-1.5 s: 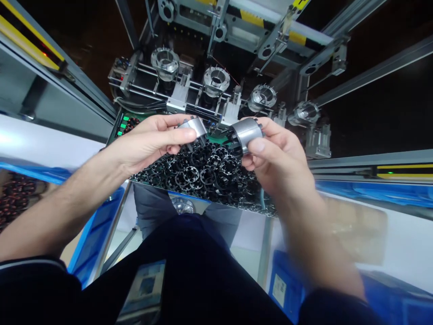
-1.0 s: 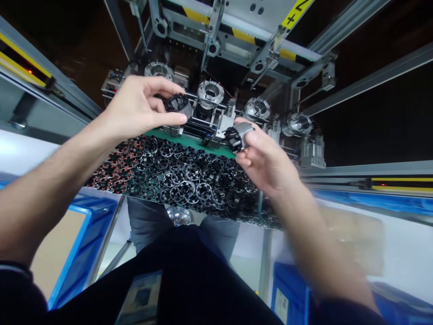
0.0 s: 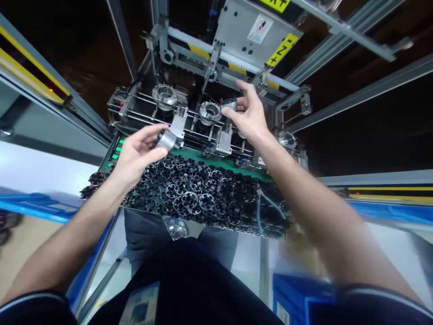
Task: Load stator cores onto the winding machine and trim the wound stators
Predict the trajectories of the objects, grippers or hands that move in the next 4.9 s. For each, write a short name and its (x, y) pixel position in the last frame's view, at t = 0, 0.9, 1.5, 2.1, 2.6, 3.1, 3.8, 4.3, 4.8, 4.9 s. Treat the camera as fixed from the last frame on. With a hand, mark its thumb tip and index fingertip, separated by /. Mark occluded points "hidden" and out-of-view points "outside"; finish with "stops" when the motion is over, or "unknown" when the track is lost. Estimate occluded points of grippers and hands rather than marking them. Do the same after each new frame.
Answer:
unwound steel stator core: (168, 140) (108, 179) (153, 81) (159, 94) (165, 91) stops
unwound steel stator core: (230, 106) (212, 112) (211, 110) stops
unwound steel stator core: hidden hidden hidden hidden hidden (143, 173) (229, 142) (276, 143) (314, 230) (309, 231)
unwound steel stator core: hidden hidden hidden hidden hidden (157, 174) (276, 155) (327, 183) (401, 267) (401, 268)
left hand: (171, 149)/(166, 125) (99, 190)/(114, 173) (129, 182)/(126, 175) (123, 172)/(127, 168) (146, 181)/(148, 174) (151, 177)/(148, 175) (234, 148)/(231, 132) (286, 157)/(275, 127) (352, 250)/(313, 199) (347, 250)/(312, 202)
right hand: (219, 106)/(233, 81) (186, 137)/(189, 111) (142, 97)/(147, 76) (161, 99)/(165, 84) (151, 148)/(160, 142) (160, 179)/(164, 176) (271, 156)/(275, 147) (350, 187)/(317, 164) outside/(355, 210) outside/(352, 212)

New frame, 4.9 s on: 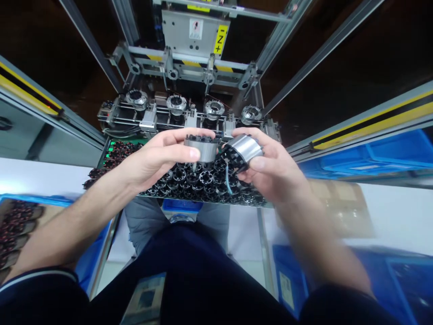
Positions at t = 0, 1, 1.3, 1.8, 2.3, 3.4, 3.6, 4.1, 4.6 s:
unwound steel stator core: (201, 149) (197, 108) (194, 112) (181, 122) (134, 157) (214, 98) (217, 104) (214, 104) (213, 107)
unwound steel stator core: (242, 151) (251, 109) (242, 117) (270, 96) (258, 107) hidden hidden hidden (251, 112)
left hand: (207, 147)/(210, 134) (205, 119)/(200, 105) (203, 124)/(198, 112) (185, 124)/(182, 116) (133, 152)/(138, 150) (137, 102)/(127, 84) (141, 111)/(133, 91) (147, 118)/(133, 96) (162, 106)/(159, 79)
right hand: (245, 160)/(228, 131) (239, 118)/(246, 105) (231, 126)/(235, 116) (259, 99)/(270, 85) (252, 116)/(254, 104) (208, 100)/(214, 88) (211, 107)/(214, 96) (213, 112)/(211, 99) (216, 128)/(215, 100)

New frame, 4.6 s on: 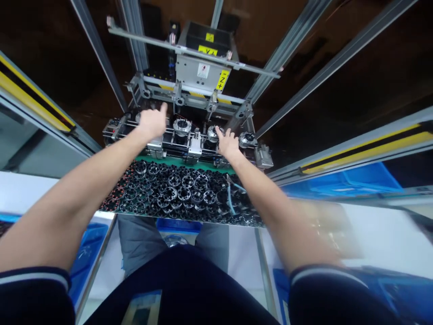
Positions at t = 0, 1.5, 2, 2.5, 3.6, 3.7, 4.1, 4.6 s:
blue-handled wire cutters: (229, 183) (229, 183) (229, 183) (229, 183) (228, 262) (226, 255) (224, 248) (228, 243)
copper-wound stator: hidden (83, 206) (81, 206) (124, 239) (183, 284) (182, 280) (179, 271) (166, 264)
left hand: (171, 128)/(169, 105) (78, 214)/(84, 204) (74, 214)/(71, 205) (127, 243)/(117, 247) (202, 290)/(190, 275) (197, 283)/(186, 270) (187, 283)/(177, 275) (171, 267)/(166, 265)
right hand: (217, 149)/(216, 125) (261, 210)/(259, 199) (262, 210)/(261, 199) (241, 187)/(239, 184) (194, 277)/(193, 268) (193, 273)/(195, 268) (207, 284)/(209, 279) (206, 266)/(201, 256)

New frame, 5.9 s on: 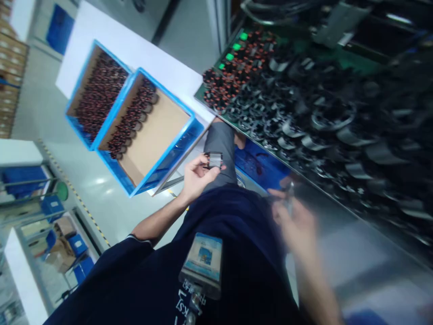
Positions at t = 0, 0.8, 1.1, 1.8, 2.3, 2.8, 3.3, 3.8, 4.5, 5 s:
blue-handled wire cutters: (290, 199) (265, 200) (264, 202) (278, 221) outside (367, 209) outside (293, 221) (287, 211) (277, 201)
copper-wound stator: (214, 161) (154, 99) (155, 98) (159, 98) stops
copper-wound stator: hidden hidden hidden (201, 67) (303, 192) (298, 175) (305, 197) (307, 196) (292, 187) (158, 119)
left hand: (221, 167)/(209, 167) (162, 99)/(157, 97) (172, 81)/(157, 73) (214, 71)/(204, 74) (332, 252)/(328, 219) (295, 196)/(305, 191) (324, 223)/(289, 210) (335, 228)/(302, 207) (312, 207)/(285, 198) (168, 126)/(161, 126)
right hand: (272, 199)/(266, 189) (250, 200)/(250, 193) (253, 205)/(250, 195) (269, 222)/(264, 210) (326, 226)/(343, 210) (342, 235)/(326, 228) (358, 246)/(347, 241) (292, 228)/(288, 213) (286, 211)/(273, 207) (263, 201)/(258, 193)

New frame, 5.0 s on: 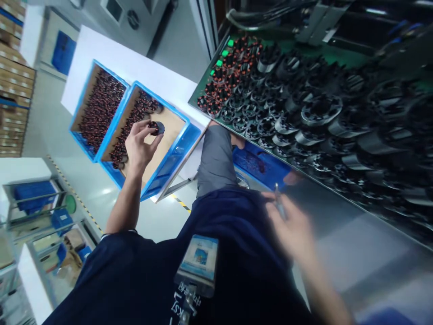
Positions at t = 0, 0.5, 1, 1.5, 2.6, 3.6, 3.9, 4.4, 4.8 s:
blue-handled wire cutters: (279, 200) (266, 204) (272, 213) (310, 218) (369, 219) (288, 217) (290, 219) (276, 195) (282, 202)
copper-wound stator: (156, 128) (147, 116) (151, 117) (155, 118) stops
copper-wound stator: hidden hidden (204, 102) (227, 114) (292, 176) (274, 182) (274, 187) (243, 168) (149, 132)
left hand: (166, 135)/(159, 135) (163, 116)/(149, 111) (213, 113)/(202, 107) (229, 138)/(213, 124) (295, 207)/(300, 191) (295, 207)/(281, 194) (296, 211)/(286, 198) (254, 175)/(249, 174) (156, 134)/(152, 135)
right hand: (264, 201)/(259, 193) (255, 204)/(251, 196) (259, 210)/(256, 200) (282, 205)/(270, 196) (308, 218)/(308, 220) (273, 221)/(269, 204) (274, 221)/(267, 208) (269, 199)/(259, 193) (270, 203)/(265, 197)

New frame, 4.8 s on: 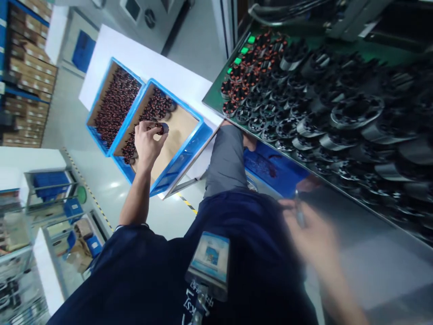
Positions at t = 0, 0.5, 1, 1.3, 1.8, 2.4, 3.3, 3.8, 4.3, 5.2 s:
blue-handled wire cutters: (298, 209) (281, 209) (292, 222) (312, 220) outside outside (314, 224) (289, 194) (285, 199) (291, 213)
copper-wound stator: hidden hidden (230, 104) (251, 117) (309, 188) (312, 191) (300, 188) (245, 168) (151, 137) hidden
left hand: (168, 132)/(164, 133) (187, 118)/(177, 107) (237, 115)/(227, 109) (262, 134)/(247, 127) (323, 224)/(311, 197) (326, 211)/(299, 198) (328, 214)/(315, 198) (252, 173)/(245, 170) (161, 136)/(155, 139) (235, 95)/(224, 93)
right hand: (285, 209)/(279, 203) (272, 211)/(266, 203) (281, 220)/(274, 212) (292, 211)/(279, 204) (334, 209)/(323, 202) (379, 241)/(356, 235) (294, 223)/(283, 208) (283, 197)/(274, 192) (272, 200)/(271, 196) (277, 211)/(274, 204)

